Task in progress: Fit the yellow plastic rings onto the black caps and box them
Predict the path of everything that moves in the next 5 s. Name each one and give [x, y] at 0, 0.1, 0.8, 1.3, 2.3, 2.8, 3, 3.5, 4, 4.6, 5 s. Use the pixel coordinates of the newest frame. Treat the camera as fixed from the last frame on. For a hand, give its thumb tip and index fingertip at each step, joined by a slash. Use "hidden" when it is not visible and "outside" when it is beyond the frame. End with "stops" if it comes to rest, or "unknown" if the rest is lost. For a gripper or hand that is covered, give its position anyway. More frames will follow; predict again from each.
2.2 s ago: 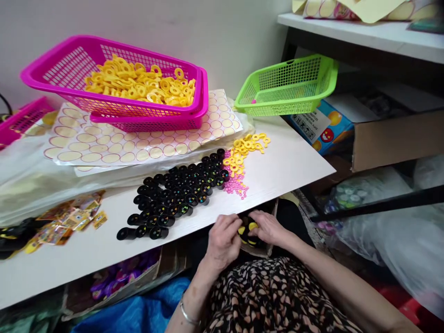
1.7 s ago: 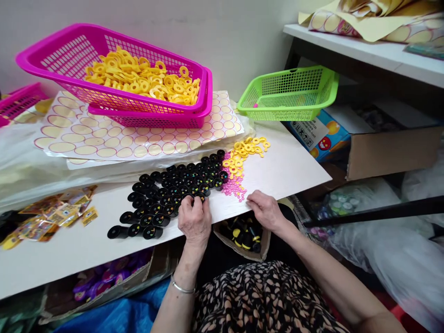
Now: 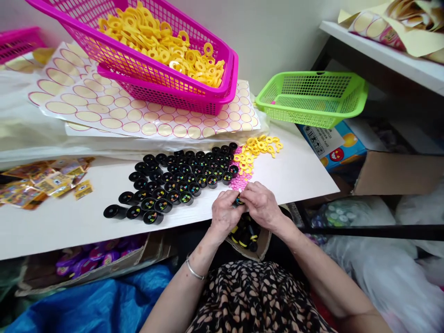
yellow plastic ring: hidden hidden hidden [242, 169] [247, 215] [242, 198] stops
left hand: [241, 204]/[244, 197] [240, 204]/[244, 197] [243, 204]/[242, 195] [245, 203]/[241, 192] [246, 213]/[244, 209] [234, 196]/[232, 193] [240, 193]/[242, 193] [242, 193]/[245, 195] [241, 193]/[243, 194] [242, 191]/[242, 199] [243, 191]/[241, 199]
right hand: [243, 197]/[241, 203] [243, 197]/[241, 204] [246, 164]/[248, 167] [247, 164]/[246, 166] [248, 224]/[244, 214] [240, 204]/[240, 194] [240, 203]/[239, 194] [245, 192]/[239, 195] [241, 190]/[240, 196] [239, 203]/[239, 204] [239, 202]/[239, 204]

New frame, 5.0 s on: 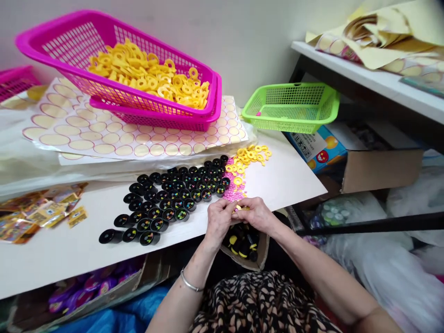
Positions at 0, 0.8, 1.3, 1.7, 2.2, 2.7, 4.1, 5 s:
black cap: [237, 212] [211, 214] [213, 215] [213, 215] [215, 216] [217, 219] [231, 242] [252, 249]
yellow plastic ring: [238, 207] [211, 212] [213, 213] [214, 213] [216, 212] [219, 216] [232, 237] [252, 246]
left hand: [238, 201]/[236, 209] [211, 206]/[212, 206] [210, 205]/[214, 207] [210, 204]/[214, 205] [225, 218]/[221, 208] [216, 212]/[220, 209] [233, 240]/[237, 231] [244, 250]/[253, 240]
right hand: [234, 213]/[234, 214] [211, 205]/[213, 212] [210, 202]/[212, 210] [210, 201]/[214, 210] [215, 205]/[216, 213] [214, 207]/[217, 214] [238, 264]/[225, 224] [247, 254]/[239, 239]

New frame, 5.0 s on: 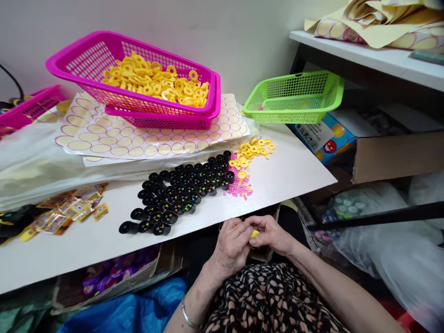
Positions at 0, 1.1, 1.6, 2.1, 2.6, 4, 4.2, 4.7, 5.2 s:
small pink piece: hidden hidden hidden hidden [251, 193] hidden [224, 201] stops
left hand: [247, 239]/[255, 229] [226, 203]/[226, 195] [233, 206]/[227, 196] [233, 207]/[229, 198] [233, 207]/[229, 198] [230, 209]/[230, 200] [233, 208]/[230, 199] [233, 208]/[229, 199] [233, 209]/[225, 194]
right hand: [249, 242]/[242, 229] [246, 200]/[246, 204] [246, 199]/[245, 203] [249, 197]/[250, 200] [253, 194]/[253, 198] [228, 202]/[225, 208] [229, 200]/[227, 205] [245, 178]/[245, 175] [240, 170]/[243, 170]

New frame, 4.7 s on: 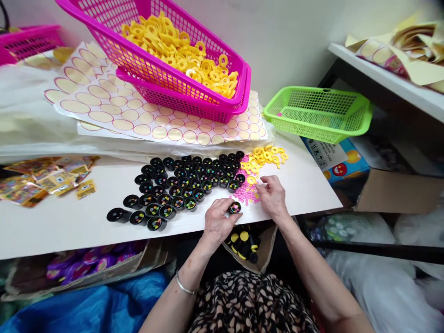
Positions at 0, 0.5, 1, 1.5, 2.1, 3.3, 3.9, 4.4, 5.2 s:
black cap: [234, 207] [234, 207] [237, 208] [237, 208] [236, 207] [239, 203] [237, 210] [248, 235] [255, 246]
yellow plastic ring: [252, 179] [253, 178] [243, 220] [242, 210] [237, 205] [242, 199] [239, 206] [251, 234] [257, 245]
left hand: [240, 213]/[237, 203] [240, 214]/[234, 197] [242, 223]/[244, 219] [232, 211]/[229, 205] [235, 202]/[237, 202] [238, 196]/[236, 204] [239, 217]/[241, 203] [248, 235]/[256, 228] [257, 249]/[261, 240]
right hand: [258, 185]/[257, 180] [253, 174]/[256, 175] [244, 238]/[237, 237] [238, 218]/[239, 207] [235, 210]/[233, 203] [234, 205]/[240, 200] [237, 210]/[240, 200] [256, 238]/[247, 216] [254, 258]/[246, 229]

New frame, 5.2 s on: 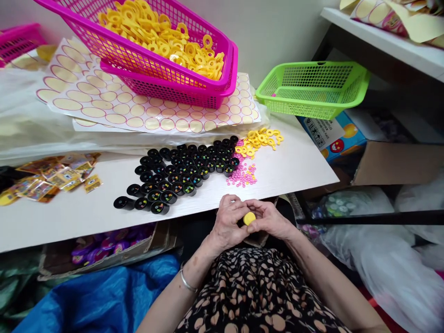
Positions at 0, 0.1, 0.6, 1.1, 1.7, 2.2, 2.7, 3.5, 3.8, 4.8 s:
black cap: hidden hidden [186, 189] [196, 191] [217, 193] [223, 191] [220, 194] [221, 192] stops
left hand: [251, 223]/[254, 215] [252, 224]/[255, 217] [204, 204]/[203, 194] [203, 195]/[199, 191] [222, 198]/[216, 189] [229, 196]/[224, 189] [223, 198]/[225, 191] [227, 196]/[221, 185] stops
right hand: [247, 230]/[240, 207] [247, 231]/[240, 209] [243, 225]/[242, 215] [247, 189]/[244, 191] [238, 192]/[239, 196] [238, 190]/[235, 193] [224, 191]/[224, 197] [253, 171]/[251, 172] [250, 173]/[248, 174] [251, 154]/[245, 147]

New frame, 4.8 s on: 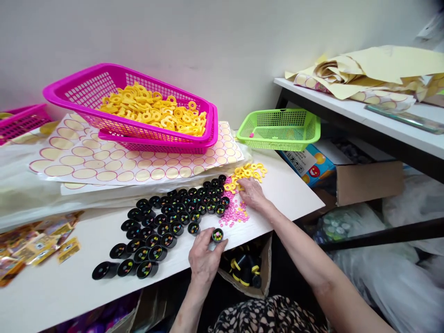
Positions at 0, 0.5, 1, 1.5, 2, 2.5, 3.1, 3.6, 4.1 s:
yellow plastic ring: hidden [245, 189] [244, 190] [237, 204] [219, 236] [222, 234] [225, 231] [224, 229] [221, 234]
left hand: [222, 239]/[216, 229] [223, 240]/[218, 230] [223, 240]/[219, 231] [226, 241]/[221, 232] [222, 243]/[223, 235] [217, 232]/[223, 233] [219, 229]/[222, 233] stops
right hand: [242, 191]/[236, 185] [254, 192]/[242, 188] [248, 193]/[246, 193] [238, 210]/[237, 205] [222, 240]/[223, 238] [221, 239]/[220, 234] [220, 234]/[228, 236] [219, 233]/[223, 234] [227, 229]/[227, 229]

